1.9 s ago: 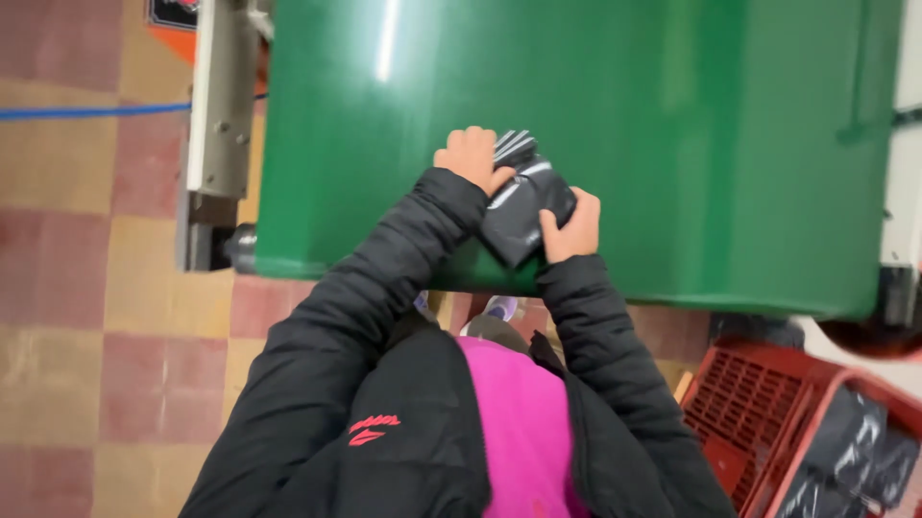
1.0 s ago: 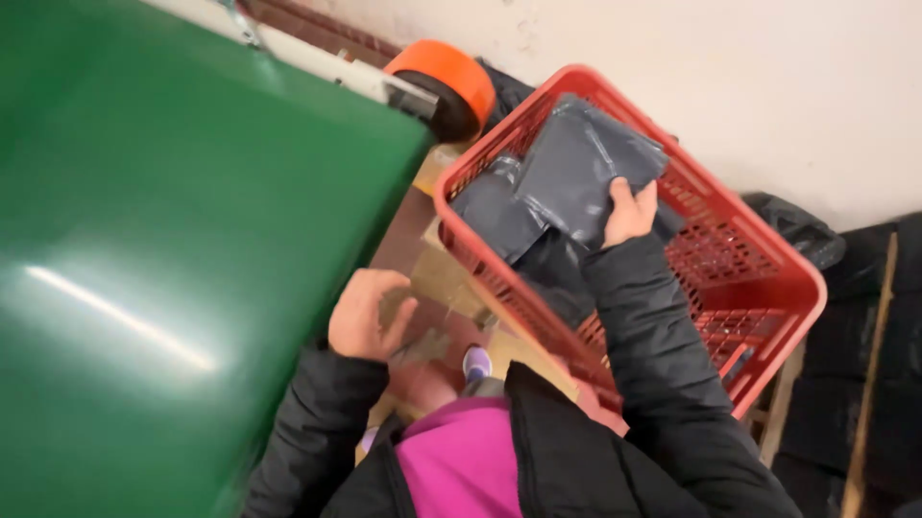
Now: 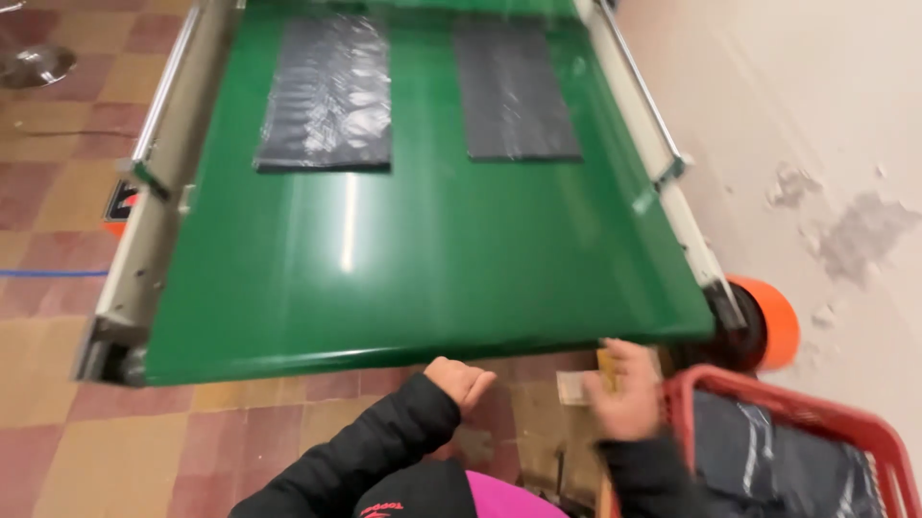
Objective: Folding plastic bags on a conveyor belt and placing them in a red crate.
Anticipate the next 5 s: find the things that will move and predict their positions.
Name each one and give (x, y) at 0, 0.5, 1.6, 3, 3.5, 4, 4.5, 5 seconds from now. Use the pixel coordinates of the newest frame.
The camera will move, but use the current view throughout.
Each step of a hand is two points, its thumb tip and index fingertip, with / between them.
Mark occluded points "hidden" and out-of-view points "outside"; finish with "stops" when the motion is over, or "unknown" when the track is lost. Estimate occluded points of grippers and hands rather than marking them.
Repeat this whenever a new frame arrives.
black plastic bag: (330, 92) (308, 247) (272, 248) (262, 244) (272, 292) (294, 305) (314, 290) (247, 208)
black plastic bag: (514, 89) (514, 89) (514, 89) (514, 89) (514, 89) (514, 89) (514, 89) (515, 239)
left hand: (491, 382)/(477, 389) (326, 390)/(314, 344) (208, 244)/(202, 250) (240, 259)/(234, 240) (266, 356)/(265, 305) (279, 322)/(288, 334) (321, 291)/(304, 283) (470, 347)/(480, 333)
right hand: (591, 377)/(615, 348) (392, 386)/(381, 337) (330, 179)/(334, 176) (318, 295)/(322, 269) (350, 313)/(375, 276) (313, 375)/(308, 364) (392, 364)/(378, 362) (509, 386)/(512, 366)

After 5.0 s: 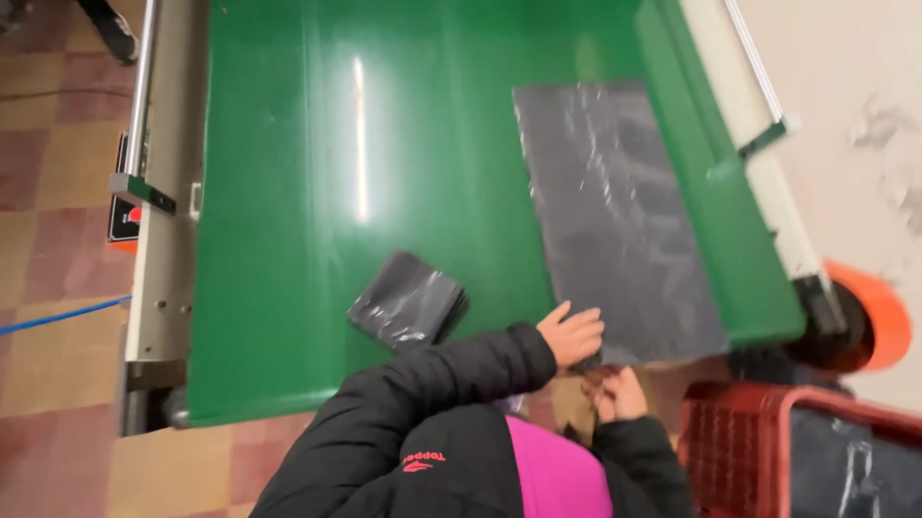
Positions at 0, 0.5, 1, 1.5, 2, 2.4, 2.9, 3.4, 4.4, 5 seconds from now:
black plastic bag: (408, 302) (408, 302) (408, 302) (408, 302) (408, 302) (408, 302) (408, 302) (408, 302) (325, 276) (336, 365)
black plastic bag: (617, 223) (574, 229) (548, 203) (553, 179) (563, 196) (582, 184) (598, 203) (602, 205) (401, 253) (433, 302)
left hand: (580, 345)/(594, 333) (550, 301)/(554, 289) (485, 154)/(472, 155) (528, 157)/(515, 152) (460, 167)/(493, 181) (516, 243)/(514, 221) (576, 195)/(562, 233) (576, 193)/(558, 188) (401, 233)/(381, 222) (437, 265)/(427, 248)
right hand: (608, 377)/(608, 355) (697, 332)/(687, 306) (611, 134)/(617, 126) (595, 143)/(606, 124) (624, 237)/(618, 230) (618, 244)/(610, 230) (589, 271)/(581, 257) (621, 241)/(614, 231) (452, 259)/(463, 233) (470, 290)/(490, 243)

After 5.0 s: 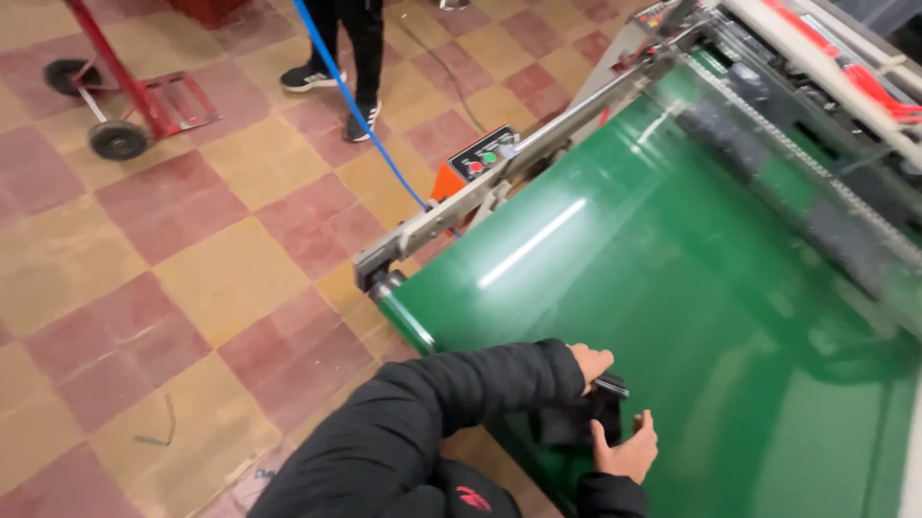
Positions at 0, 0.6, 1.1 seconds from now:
black plastic bag: (579, 417) outside outside
black plastic bag: (582, 411) outside outside
left hand: (594, 385)/(598, 367) outside outside
right hand: (593, 425)/(643, 414) outside outside

